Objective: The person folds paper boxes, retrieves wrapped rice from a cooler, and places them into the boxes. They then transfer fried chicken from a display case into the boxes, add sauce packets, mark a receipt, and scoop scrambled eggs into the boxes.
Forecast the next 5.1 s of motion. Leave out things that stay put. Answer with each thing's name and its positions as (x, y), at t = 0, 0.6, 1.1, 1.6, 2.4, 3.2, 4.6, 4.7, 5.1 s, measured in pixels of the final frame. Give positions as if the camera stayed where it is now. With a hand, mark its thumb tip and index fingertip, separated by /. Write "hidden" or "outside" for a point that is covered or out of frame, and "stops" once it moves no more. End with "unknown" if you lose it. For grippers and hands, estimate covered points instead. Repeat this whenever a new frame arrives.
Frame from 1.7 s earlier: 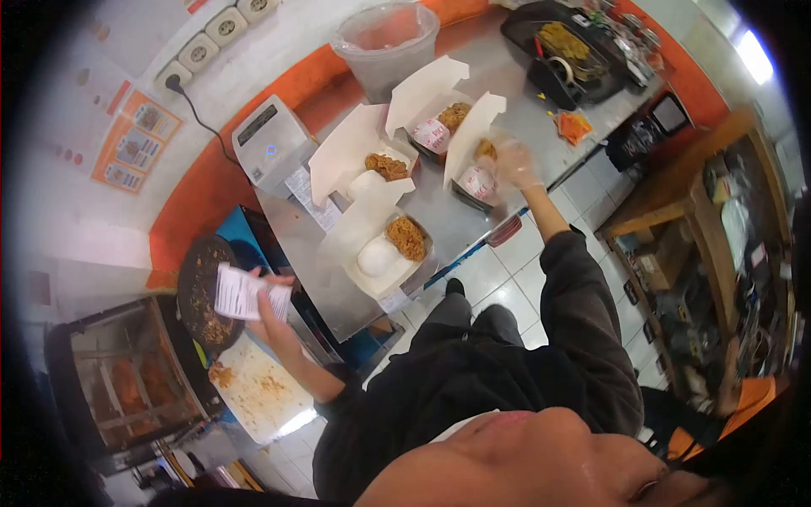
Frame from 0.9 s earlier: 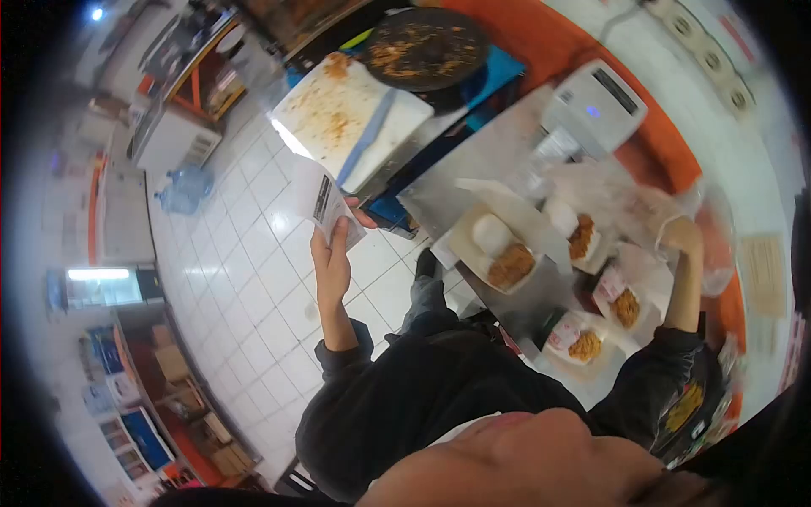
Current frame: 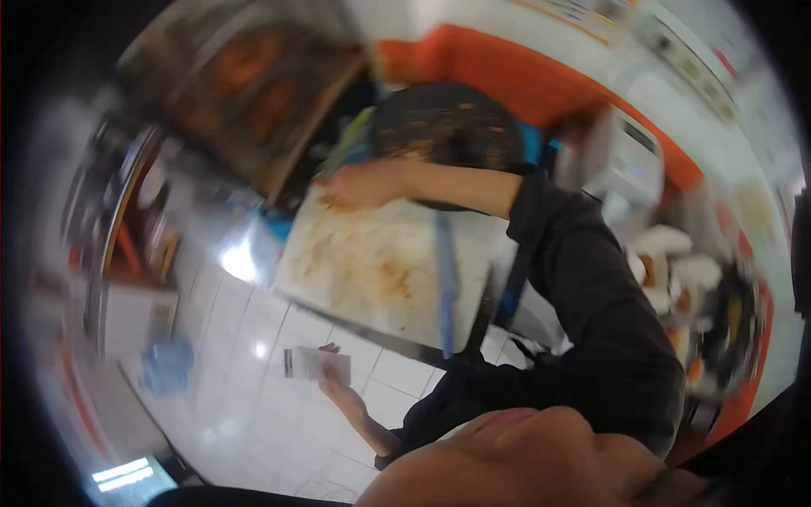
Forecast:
white printed receipt: (317, 365) (639, 306) (707, 371) (694, 377) (651, 397) (664, 386) (689, 344) (688, 354) (687, 369)
orange sauce packet: hidden hidden (682, 368) (677, 360) (661, 362) (669, 351) (664, 329) stops
orange sauce packet: hidden hidden hidden hidden (700, 367) (700, 367) (719, 334) (720, 315) (679, 273)
left hand: (325, 369)/(328, 354) (643, 319)/(642, 302) (704, 383)/(704, 374) (691, 385)/(690, 375) (644, 396)/(643, 394) (655, 381)/(657, 379) (681, 346)/(684, 342) (680, 350)/(684, 347) (684, 364)/(685, 359)
right hand: (338, 209)/(340, 203) (720, 365)/(724, 357) (697, 366)/(700, 369) (692, 359)/(698, 352) (681, 360)/(683, 358) (683, 358)/(690, 347) (724, 340)/(724, 339) (731, 319)/(730, 318) (713, 290)/(713, 284)

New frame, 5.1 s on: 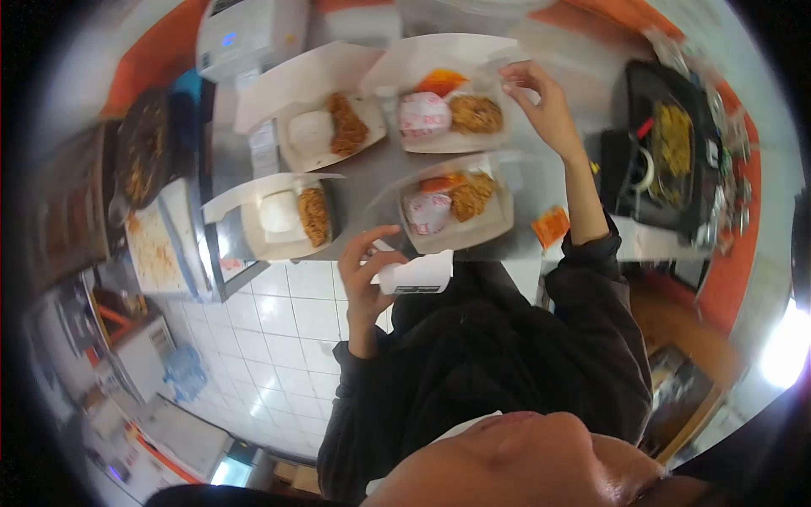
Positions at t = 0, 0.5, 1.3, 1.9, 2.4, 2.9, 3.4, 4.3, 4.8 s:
white printed receipt: (417, 274) (430, 272) (329, 309) (422, 266) (412, 297) (373, 304) (457, 263) (624, 245) (593, 210)
orange sauce packet: (584, 212) (582, 208) (325, 109) stops
orange sauce packet: (550, 227) (550, 227) (567, 220) (579, 216) (521, 201) (275, 210) stops
left hand: (406, 264)/(402, 255) (408, 255)/(411, 247) (317, 310)/(314, 293) (399, 260)/(403, 248) (386, 302)/(387, 294) (357, 323)/(354, 313) (444, 275)/(445, 268) (620, 249)/(622, 228) (585, 227)/(593, 208)
right hand: (512, 86)/(512, 76) (560, 216)/(570, 207) (331, 79)/(329, 58) (591, 222)/(600, 223) (532, 224)/(541, 221) (290, 248)/(288, 239) (492, 260)/(493, 250) (613, 206)/(643, 202) (623, 193)/(645, 187)

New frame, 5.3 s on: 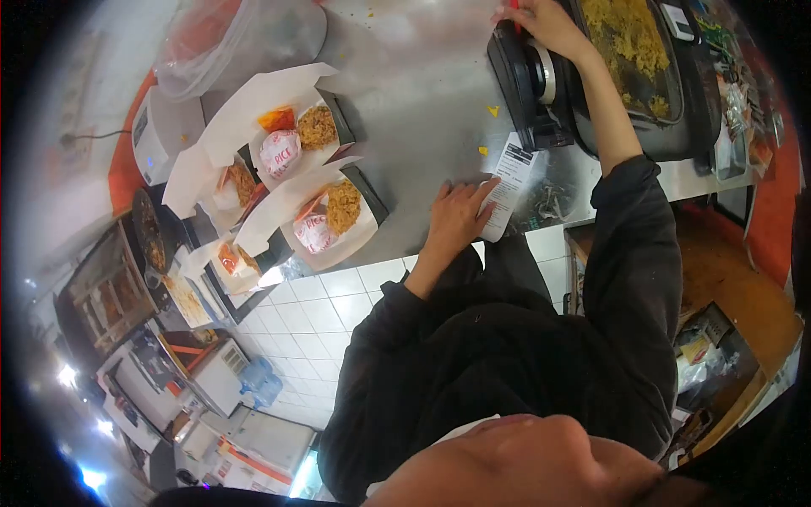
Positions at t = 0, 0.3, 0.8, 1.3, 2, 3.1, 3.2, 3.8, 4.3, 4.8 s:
red pen: (514, 10) (590, 149) (526, 224) (527, 224) (525, 227) (591, 99) (567, 46) hidden hidden hidden
clear bag of green sauce: hidden hidden hidden hidden hidden hidden hidden (273, 4) (244, 8) (164, 123)
clear bag of green sauce: hidden hidden hidden hidden hidden hidden hidden hidden (209, 5) (120, 94)
left hand: (489, 200)/(495, 176) (484, 203)/(494, 180) (482, 203)/(493, 172) (482, 204)/(493, 172) (481, 202)/(493, 173) (477, 202)/(483, 170) stops
right hand: (510, 15)/(513, 13) (578, 136)/(583, 147) (510, 195)/(518, 196) (507, 196)/(514, 199) (506, 203)/(514, 208) (550, 63)/(564, 75) (525, 27)/(545, 35) (253, 12)/(252, 6) (218, 3)/outside (126, 109)/(137, 92)

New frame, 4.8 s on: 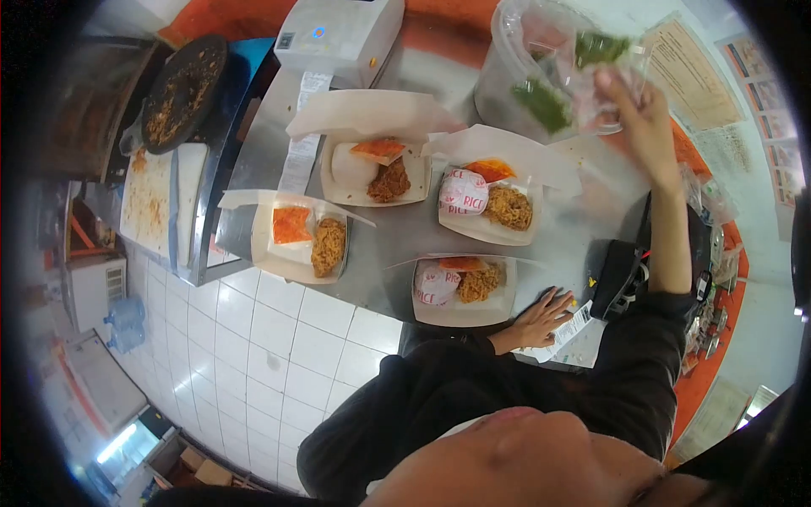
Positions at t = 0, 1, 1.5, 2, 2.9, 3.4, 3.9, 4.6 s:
clear bag of green sauce: (545, 104) (499, 211) (499, 211) (499, 211) (499, 211) hidden hidden hidden
clear bag of green sauce: (601, 53) (463, 311) (469, 286) hidden hidden hidden hidden hidden
black mesh food cover: (685, 288) (685, 288) (685, 288) (685, 288) (693, 317) (717, 304) (738, 291) (741, 292)
small metal scoop: hidden hidden hidden (606, 353) (625, 354) (644, 328) (662, 298) (680, 284)
left hand: (553, 337)/(572, 312) (494, 324)/(485, 296) (473, 275)/(478, 262) (593, 347)/(589, 345) (649, 334)/(649, 336) unknown
right hand: (599, 77)/(586, 64) (514, 329)/(526, 326) (539, 330)/(546, 320) (630, 349)/(632, 347) (647, 336)/(646, 334) unknown

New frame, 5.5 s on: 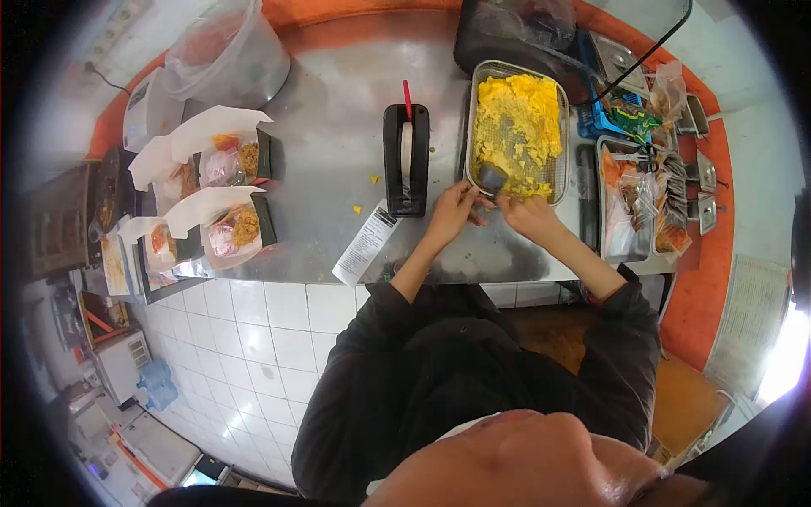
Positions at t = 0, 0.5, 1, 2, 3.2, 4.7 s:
small metal scoop: (493, 180) (495, 151) (503, 152) (234, 152) (532, 248) (623, 273)
left hand: (476, 182)/(483, 189) (475, 186)/(481, 193) (475, 190)/(480, 195) (348, 264)/(351, 258) (419, 295)/(409, 305) (502, 293)/(482, 306)
right hand: (513, 197)/(512, 189) (507, 168)/(511, 171) (534, 166)/(522, 168) (232, 181)/(239, 165) (490, 294)/(506, 261) (602, 305)/(603, 285)

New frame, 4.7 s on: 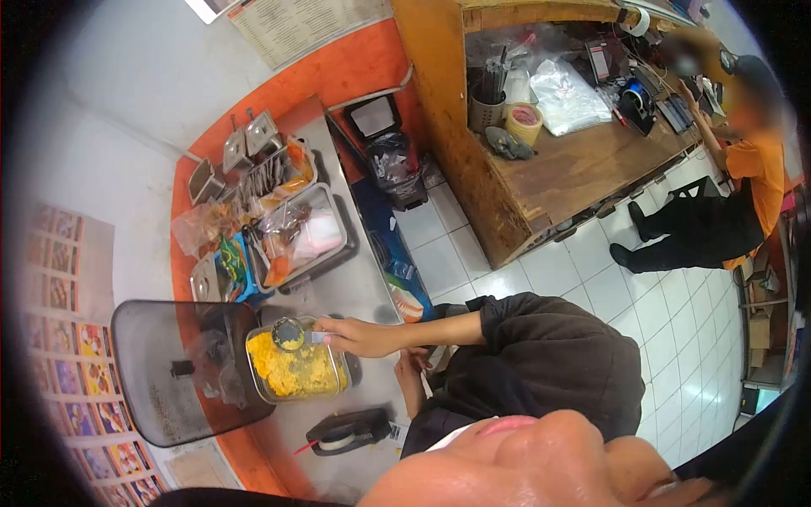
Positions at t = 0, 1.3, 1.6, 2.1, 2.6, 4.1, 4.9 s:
small metal scoop: (291, 335) (305, 289) (290, 351) (315, 372) (279, 374) outside outside
left hand: (401, 346)/(424, 350) (374, 343)/(386, 334) (337, 391)/(349, 379) (335, 391)/(346, 381) (337, 390)/(345, 382) (431, 471)/(434, 461) (456, 505)/(453, 497)
right hand: (322, 335)/(314, 330) (318, 276)/(319, 280) (301, 339)/(294, 338) (326, 363)/(321, 364) (281, 371)/(282, 368) (402, 498)/(407, 501) outside

